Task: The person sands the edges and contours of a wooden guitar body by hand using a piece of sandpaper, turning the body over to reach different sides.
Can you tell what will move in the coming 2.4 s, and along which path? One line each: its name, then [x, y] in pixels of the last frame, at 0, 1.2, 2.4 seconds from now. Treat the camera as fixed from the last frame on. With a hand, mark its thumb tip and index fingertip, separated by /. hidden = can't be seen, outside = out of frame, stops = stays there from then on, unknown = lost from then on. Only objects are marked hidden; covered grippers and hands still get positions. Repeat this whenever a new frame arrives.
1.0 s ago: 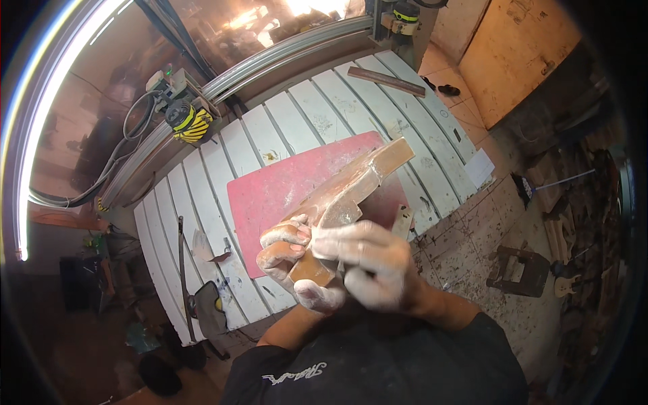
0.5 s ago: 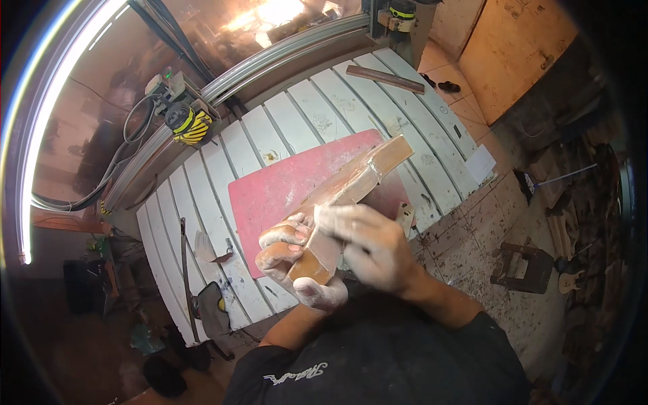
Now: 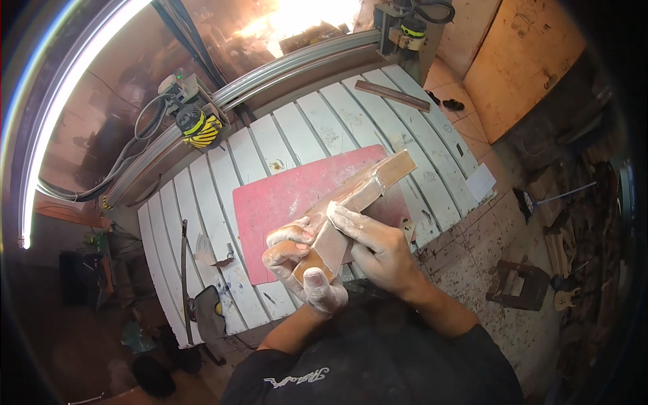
wooden guitar body: [347, 200] [332, 202] [320, 196]
small piece of white sandpaper: [332, 209] [325, 199] [331, 168]
left hand: [313, 281]/[297, 250] [297, 257]/[287, 233] [282, 207]/[275, 194]
right hand: [361, 249]/[334, 220] [354, 246]/[326, 212] [356, 207]/[330, 174]

